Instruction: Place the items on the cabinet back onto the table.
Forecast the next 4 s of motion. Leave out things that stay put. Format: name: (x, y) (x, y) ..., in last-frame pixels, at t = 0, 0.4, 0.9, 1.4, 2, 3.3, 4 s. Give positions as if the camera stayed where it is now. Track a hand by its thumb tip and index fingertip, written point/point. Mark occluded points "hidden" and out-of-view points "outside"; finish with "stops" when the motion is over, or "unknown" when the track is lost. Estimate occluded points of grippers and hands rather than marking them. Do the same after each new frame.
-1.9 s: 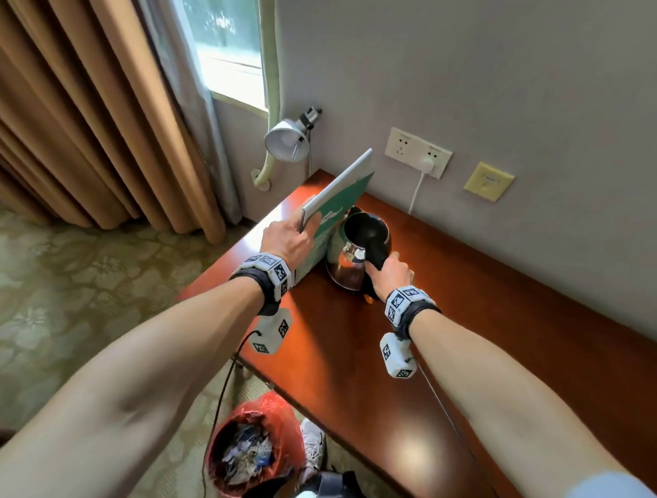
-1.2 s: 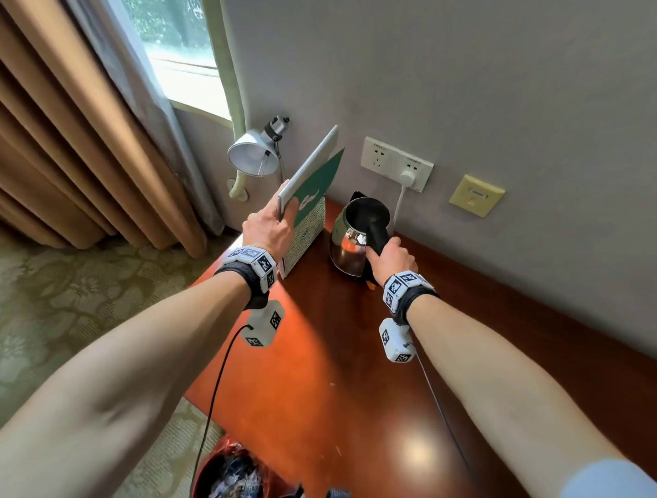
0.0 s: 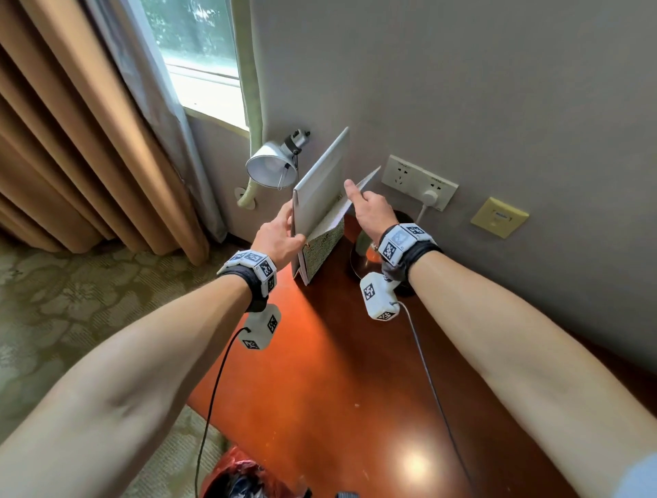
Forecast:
left hand: (299, 236)/(299, 200) (293, 221)/(297, 195) (301, 221)/(304, 200) (301, 224)/(293, 210) (299, 259)/(288, 234) outside outside
right hand: (346, 183)/(355, 212) (351, 189)/(354, 198) (360, 192)/(366, 203) (365, 204)/(370, 213) (384, 246)/(405, 236) outside outside

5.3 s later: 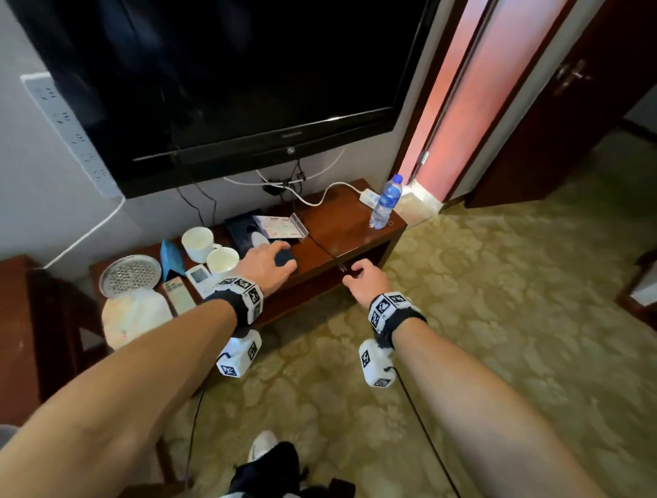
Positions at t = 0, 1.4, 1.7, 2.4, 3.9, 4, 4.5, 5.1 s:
acrylic sign with blue card: (280, 227) (281, 223) (281, 224) (286, 212) (248, 251) (242, 254) (231, 276) (238, 277)
dark blue tissue box: (251, 234) (251, 234) (251, 234) (251, 234) (251, 234) (261, 243) (260, 249) (272, 248)
left hand: (295, 258)/(289, 242) (271, 227)/(257, 221) (266, 228)/(256, 223) (279, 215)/(280, 210) (239, 239)/(242, 246) (235, 242)/(237, 252) (222, 261)/(225, 267) (231, 262)/(232, 271)
right hand: (344, 274)/(352, 267) (301, 225)/(301, 218) (298, 227)/(296, 219) (298, 217)/(295, 213) (279, 239)/(281, 230) (273, 245)/(278, 233) (269, 251)/(280, 238) (280, 248)/(291, 238)

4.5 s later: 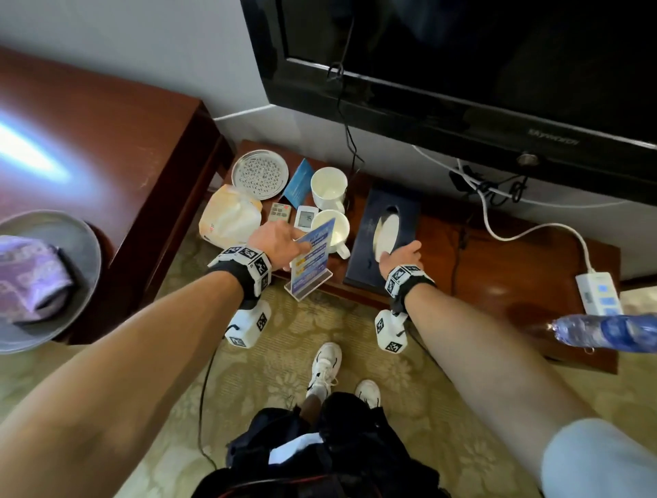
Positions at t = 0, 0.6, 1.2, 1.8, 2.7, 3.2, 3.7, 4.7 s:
acrylic sign with blue card: (311, 260) (318, 266) (316, 331) (19, 430) outside outside outside outside
dark blue tissue box: (383, 239) (393, 250) (412, 293) (155, 329) outside outside outside outside
left hand: (310, 241)/(310, 248) (318, 249)/(315, 256) (312, 314)/(309, 314) outside/(4, 416) outside outside outside outside
right hand: (385, 254)/(411, 249) (398, 263)/(422, 262) (425, 315)/(460, 301) (152, 356)/(192, 306) outside outside outside outside

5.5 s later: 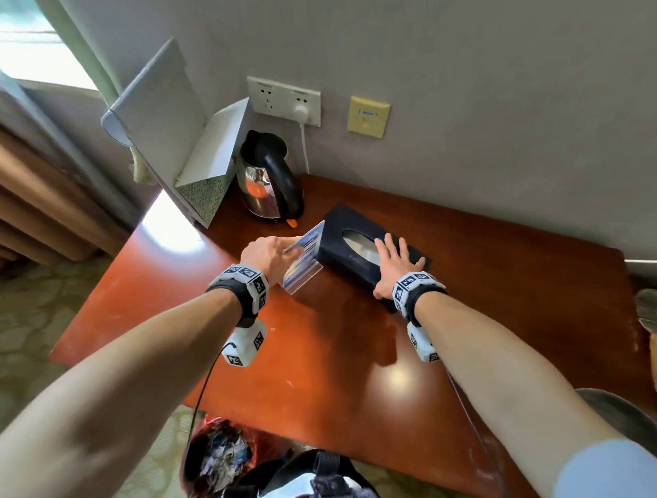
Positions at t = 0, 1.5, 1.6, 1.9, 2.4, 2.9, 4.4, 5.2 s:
acrylic sign with blue card: (303, 258) (371, 273) (389, 275) (431, 277) (432, 243) (428, 227) (424, 220) (424, 220)
dark blue tissue box: (364, 249) (357, 209) (357, 209) (357, 209) (357, 209) (357, 209) (357, 209) hidden
left hand: (301, 245)/(306, 238) (361, 259)/(360, 251) (372, 264)/(370, 251) (391, 271)/(386, 245) (398, 263)/(389, 237) (394, 261)/(384, 236) outside outside
right hand: (382, 297)/(379, 241) (389, 262)/(383, 262) (412, 268)/(404, 267) (462, 272)/(454, 272) (472, 229)/(465, 229) (465, 217)/(461, 207) outside outside

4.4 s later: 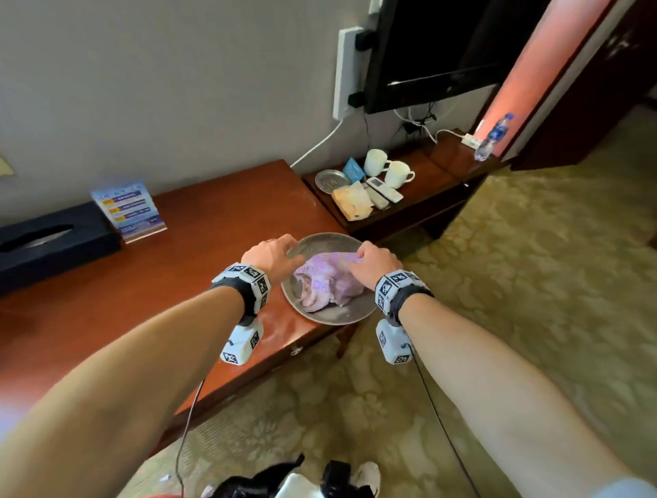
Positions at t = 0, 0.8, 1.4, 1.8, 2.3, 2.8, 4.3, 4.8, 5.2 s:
white mug: (397, 175) (397, 175) (397, 175) (397, 175) (397, 175) (396, 174) (376, 175) (374, 173) (376, 167)
left hand: (310, 254)/(301, 246) (405, 210)/(394, 205) (402, 172)/(391, 170) (411, 153)/(399, 152) (402, 167)/(387, 165) (401, 172)/(386, 169) (391, 170)/(367, 166) (389, 168)/(365, 164) (394, 162)/(368, 158)
right hand: (353, 262)/(361, 257) (447, 221)/(447, 217) (437, 175)/(436, 172) (434, 164)/(431, 161) (416, 170)/(415, 170) (412, 167)/(412, 173) (385, 162)/(385, 166) (381, 162)/(382, 167) (385, 158)/(387, 164)

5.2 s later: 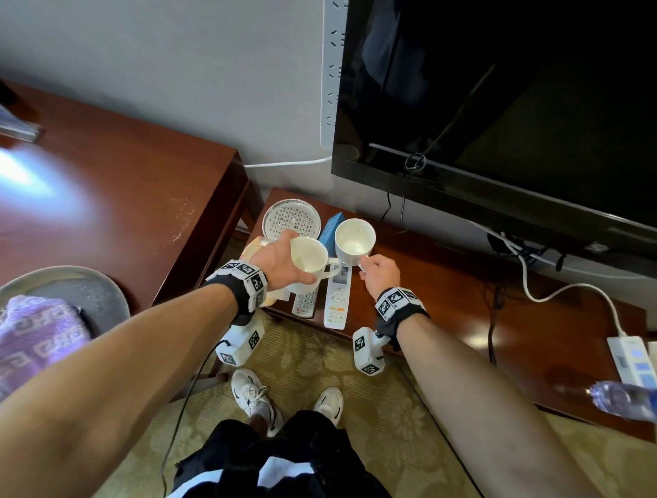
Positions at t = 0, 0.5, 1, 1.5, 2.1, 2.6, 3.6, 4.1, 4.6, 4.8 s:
white mug: (308, 261) (277, 253) (152, 246) (32, 257) outside outside outside (34, 141) (49, 129) (47, 128)
white mug: (354, 241) (328, 241) (225, 225) (122, 233) outside (3, 228) (76, 183) (91, 158) (93, 146) (93, 145)
left hand: (316, 280)/(296, 239) (285, 277)/(258, 234) (144, 274)/(116, 222) (20, 282)/outside outside outside outside (21, 154)/(17, 119) (36, 143)/(29, 109) (36, 143)/(25, 107)
right hand: (364, 257)/(359, 267) (335, 255)/(335, 270) (222, 243)/(237, 263) (123, 245)/(133, 271) outside outside/(9, 252) (66, 189)/(84, 202) (86, 171)/(86, 185) (90, 160)/(88, 167) (89, 156)/(96, 167)

